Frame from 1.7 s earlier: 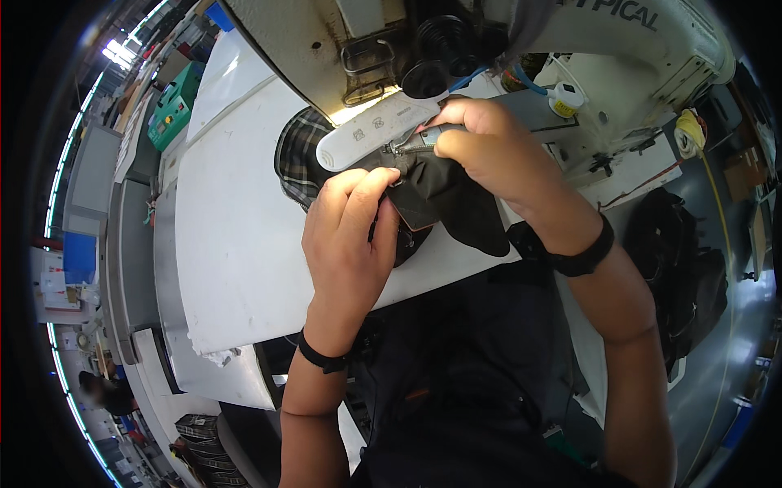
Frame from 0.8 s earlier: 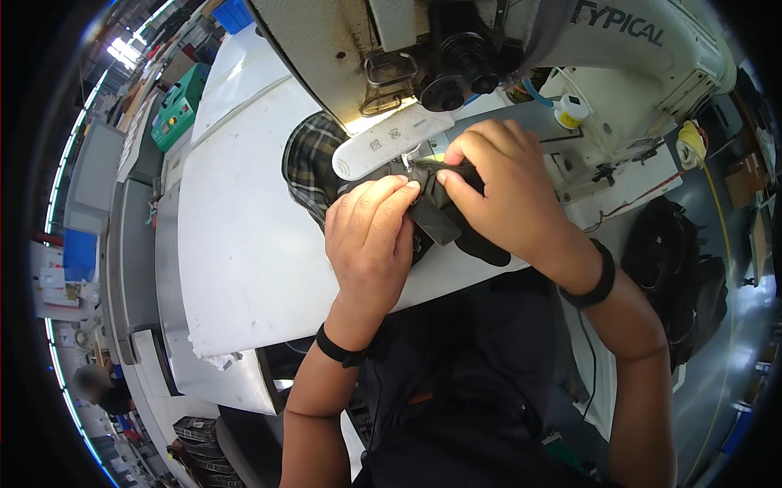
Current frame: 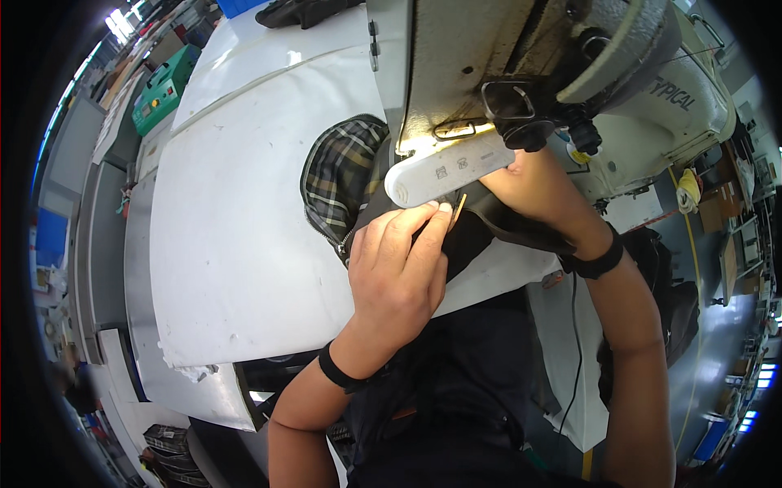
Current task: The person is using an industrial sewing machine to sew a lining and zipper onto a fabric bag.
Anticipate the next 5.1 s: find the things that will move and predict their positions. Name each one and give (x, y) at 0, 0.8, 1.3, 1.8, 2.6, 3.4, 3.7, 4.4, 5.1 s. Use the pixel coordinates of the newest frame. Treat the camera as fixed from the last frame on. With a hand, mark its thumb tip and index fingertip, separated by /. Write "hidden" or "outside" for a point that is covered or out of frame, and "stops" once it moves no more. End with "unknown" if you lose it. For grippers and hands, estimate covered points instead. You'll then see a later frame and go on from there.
dark zippered bag with plaid lining: (450, 226) (443, 225) (438, 223) (445, 221) (436, 228) (430, 230) (436, 230) (432, 221) (422, 210)
left hand: (425, 242)/(447, 215) (419, 182)/(412, 154) (407, 225)/(429, 196) (412, 229)/(434, 203) (404, 223)/(428, 197) (410, 228)/(422, 208) (418, 222)/(430, 202) (407, 215)/(419, 196) (426, 246)/(411, 215)
right hand: (464, 162)/(475, 157) (460, 162)/(463, 160) (458, 162)/(461, 159) (457, 160)/(479, 171) (455, 156)/(465, 158) (460, 162)/(462, 162) (462, 152)/(468, 158) (458, 157)/(468, 162) (452, 152)/(458, 154)

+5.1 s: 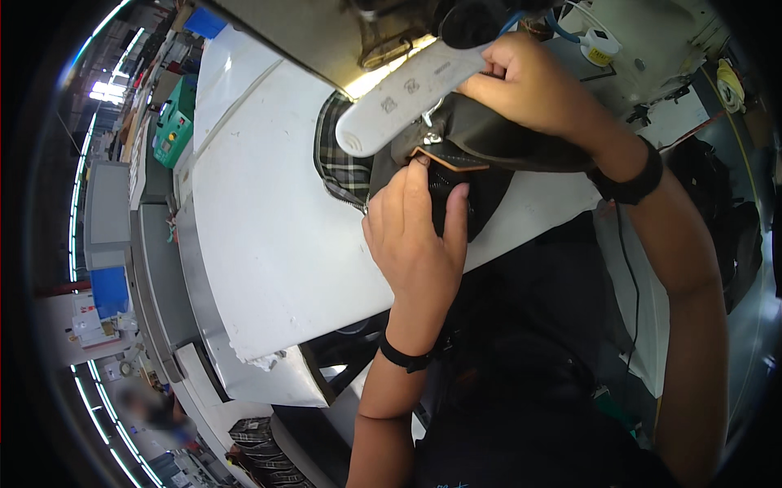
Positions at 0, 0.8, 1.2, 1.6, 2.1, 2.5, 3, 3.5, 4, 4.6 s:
dark zippered bag with plaid lining: (440, 152) (461, 162) (464, 161) (461, 161) (459, 162) (453, 163) (450, 162) (453, 162) (457, 158) (467, 171)
left hand: (457, 190)/(429, 161) (439, 179)/(422, 158) (437, 174)/(446, 151) (437, 169)/(445, 148) (426, 175)/(440, 144) (418, 172)/(432, 142) (424, 162)/(434, 133) (422, 163)/(427, 137) (423, 152)/(411, 136) (440, 150)/(399, 124)
right hand: (454, 84)/(464, 84) (464, 87)/(475, 89) (466, 89)/(476, 88) (466, 83)/(480, 88) (467, 84)/(480, 88) (468, 87)/(483, 89) (468, 84)/(475, 85) (465, 84)/(469, 85) (467, 78)/(476, 77) (484, 104)/(490, 94)

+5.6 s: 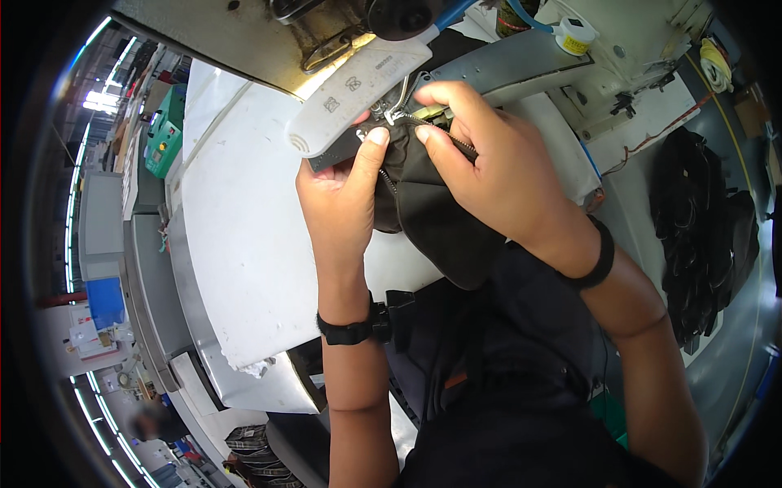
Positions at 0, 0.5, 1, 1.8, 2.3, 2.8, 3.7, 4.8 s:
dark zippered bag with plaid lining: (418, 177) (419, 176) (421, 182) (421, 180) (424, 177) (421, 163) (428, 152) (348, 210)
left hand: (379, 132)/(361, 112) (378, 127)/(367, 113) (373, 127)/(365, 112) (374, 126)/(365, 110) (381, 123)/(368, 103) (371, 129)/(361, 107) (382, 120)/(376, 103) (284, 272)/(272, 260)
right hand: (429, 134)/(432, 127) (417, 115)/(419, 112) (416, 109)/(419, 110) (408, 102)/(419, 102) (416, 98)/(423, 99) unknown

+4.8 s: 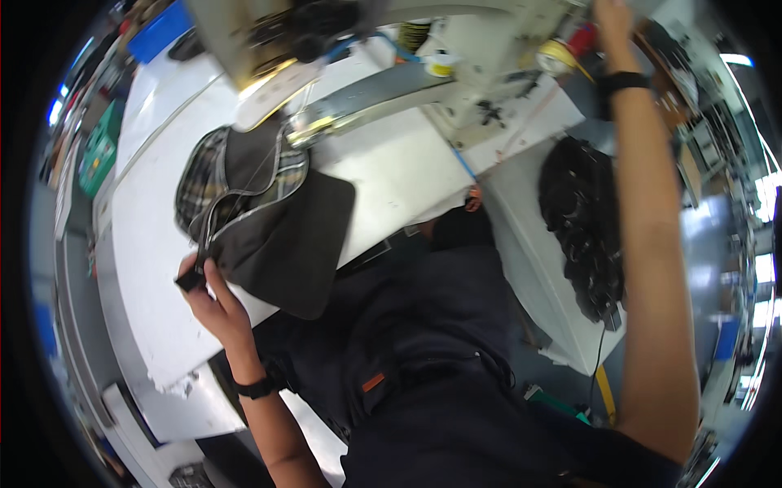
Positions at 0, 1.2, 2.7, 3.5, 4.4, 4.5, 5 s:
dark zippered bag with plaid lining: (263, 213) (259, 213) (255, 214) (248, 247) (256, 237) (255, 239) (259, 245)
blue thread snips: (464, 165) (509, 179) hidden (432, 148) (468, 148) (464, 149) hidden
left hand: (206, 266)/(196, 256) (261, 251)/(227, 239) (249, 263)/(222, 253) (211, 299)/(201, 280) (214, 300)/(207, 282) (216, 301)/(210, 282) (224, 305)/(225, 289)
right hand: outside (508, 166)/(505, 160) (273, 219)/(278, 211) (455, 152)/(446, 135) (482, 157)/(480, 148) (481, 156)/(477, 143) (441, 173)/(434, 155)

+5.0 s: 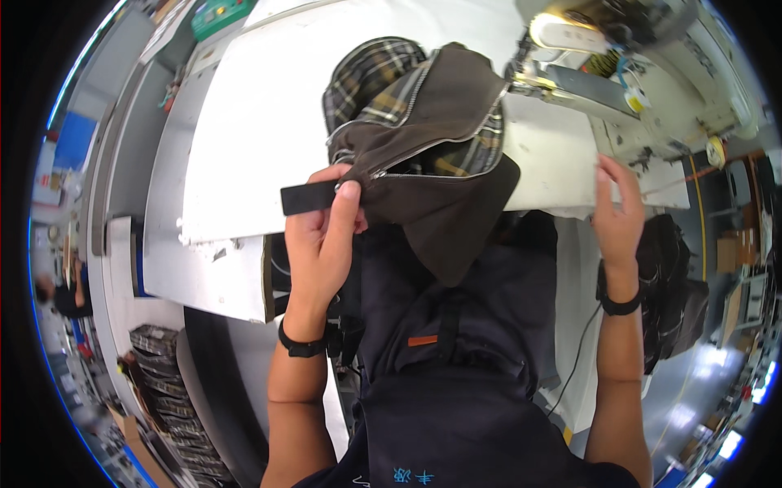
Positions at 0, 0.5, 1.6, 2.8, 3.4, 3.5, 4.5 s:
dark zippered bag with plaid lining: (425, 146) (445, 139) (397, 132) (436, 172) (453, 174) (449, 176) (454, 161)
left hand: (349, 187)/(351, 172) (369, 225)/(362, 210) (327, 206)/(323, 191) (365, 205)/(367, 194) (400, 209)/(405, 193) (398, 211)/(402, 195) (403, 203)/(413, 189)
right hand: (597, 179)/(598, 161) (409, 230)/(418, 218) (373, 206)/(386, 201) (502, 237)/(513, 220) (601, 171)/(599, 167) (600, 172)/(598, 169) (459, 250)/(483, 212)

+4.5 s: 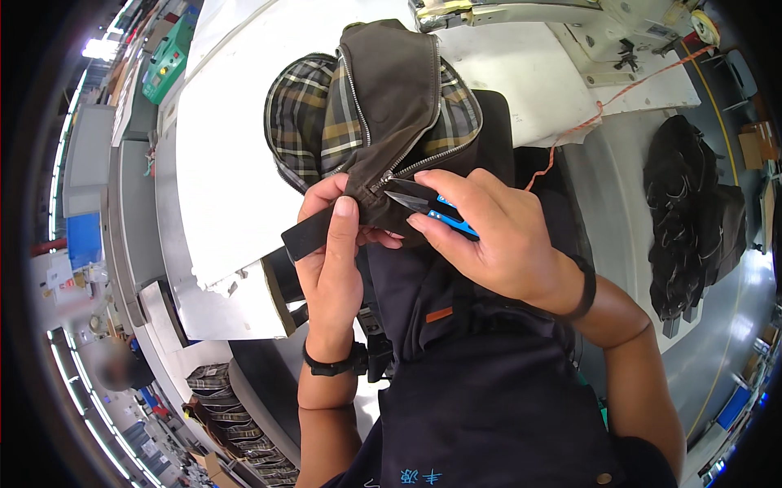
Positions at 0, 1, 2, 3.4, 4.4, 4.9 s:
dark zippered bag with plaid lining: (385, 132) (390, 128) (394, 129) (408, 118) (383, 129) (332, 144)
blue thread snips: (434, 211) (431, 199) (455, 210) (637, 108) (595, 100) (595, 100)
left hand: (340, 198)/(355, 176) (358, 206)/(361, 183) (381, 206)/(369, 182) (415, 216)/(388, 189) (442, 220)/(418, 199) (328, 243)/(314, 233)
right hand: (420, 226)/(428, 178) (419, 210)/(435, 186) (430, 226)/(447, 203) (620, 105)/(621, 102) (525, 168)/(509, 140) (373, 231)/(344, 215)

